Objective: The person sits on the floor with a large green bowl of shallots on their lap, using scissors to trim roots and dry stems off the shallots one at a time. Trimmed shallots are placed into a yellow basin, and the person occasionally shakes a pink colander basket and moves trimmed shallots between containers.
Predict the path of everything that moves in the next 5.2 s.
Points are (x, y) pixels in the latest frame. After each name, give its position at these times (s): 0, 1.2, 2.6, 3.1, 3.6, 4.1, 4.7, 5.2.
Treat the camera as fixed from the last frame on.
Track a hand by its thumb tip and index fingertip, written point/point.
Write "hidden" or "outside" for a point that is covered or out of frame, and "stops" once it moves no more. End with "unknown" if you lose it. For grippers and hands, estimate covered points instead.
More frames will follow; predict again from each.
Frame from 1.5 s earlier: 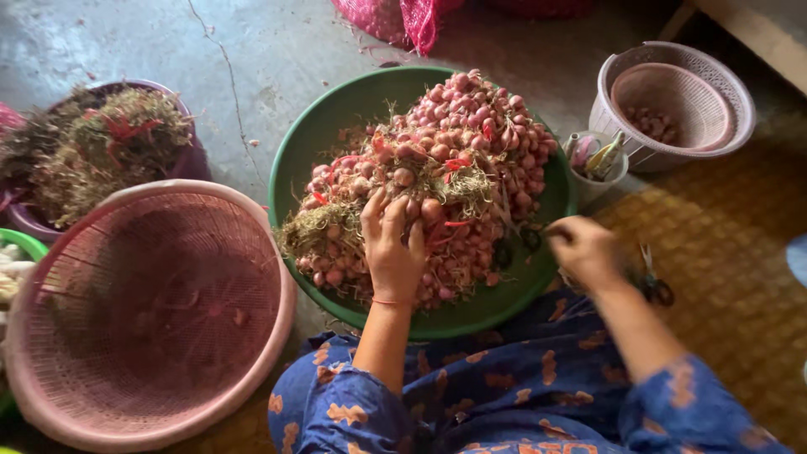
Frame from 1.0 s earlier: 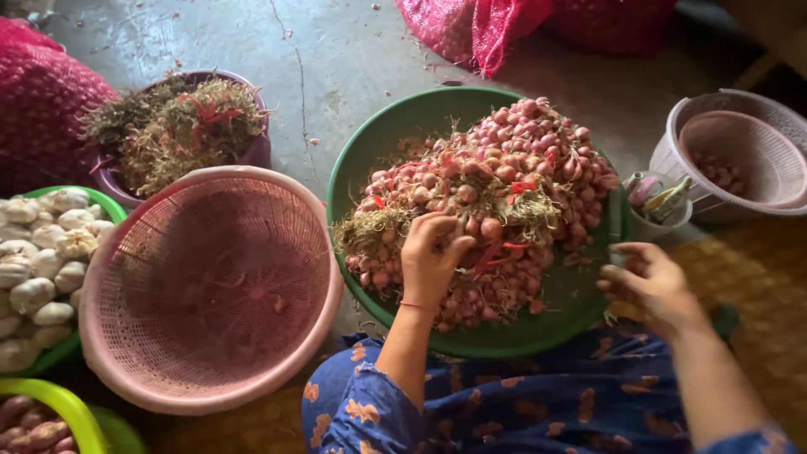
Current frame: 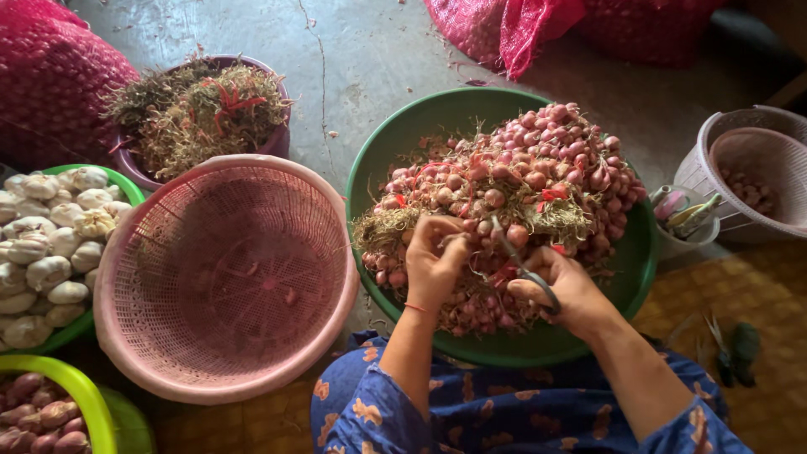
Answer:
dark-handled scissors: (523, 269) (524, 270) (543, 278) (518, 260) (549, 286) (534, 272) (565, 257) (522, 244)
small pink shallot: (464, 237) (469, 240) (470, 217) (478, 227) (481, 231) (456, 244) hidden hidden
left hand: (466, 235)/(461, 230) (476, 240)/(472, 231) (483, 221)/(478, 227) (483, 230)/(477, 232) (489, 236)/(481, 227) (461, 243)/(454, 237) (492, 199)/(486, 183) (486, 206)/(476, 199)
right hand: (511, 288)/(522, 276) (511, 283)/(525, 274) (534, 292)/(542, 287) (504, 270)/(508, 264) (538, 303)/(547, 291) (517, 284)/(527, 275) (552, 273)/(558, 263) (511, 257)/(518, 261)

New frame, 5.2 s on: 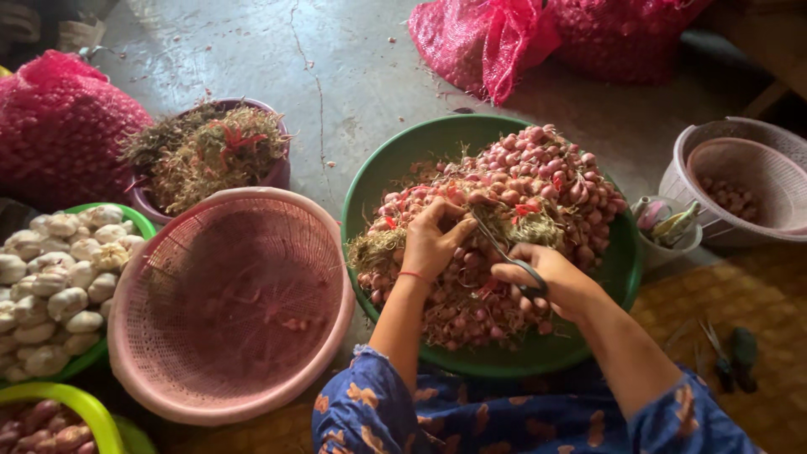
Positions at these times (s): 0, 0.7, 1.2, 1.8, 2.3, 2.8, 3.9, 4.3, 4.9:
dark-handled scissors: (507, 257) (501, 256) (522, 261) (512, 257) (507, 258) (507, 266) (553, 277) (529, 280) (498, 261)
small pink shallot: hidden hidden hidden hidden hidden hidden (494, 242) (473, 237) (464, 241)
left hand: (472, 223)/(462, 217) (468, 241)/(462, 226) (469, 206)/(463, 193) (448, 218)/(445, 207) (459, 210)/(448, 197) (463, 233)/(449, 215) (503, 246)/(485, 239) (478, 245)/(469, 231) (473, 253)/(463, 230)
right hand: (497, 270)/(506, 273) (490, 266)/(503, 265) (512, 274)/(517, 273) (498, 269)/(505, 266) (495, 266)/(502, 270) (492, 275)/(504, 277) (544, 291)/(548, 286) (521, 294)/(527, 290) (487, 271)/(495, 272)

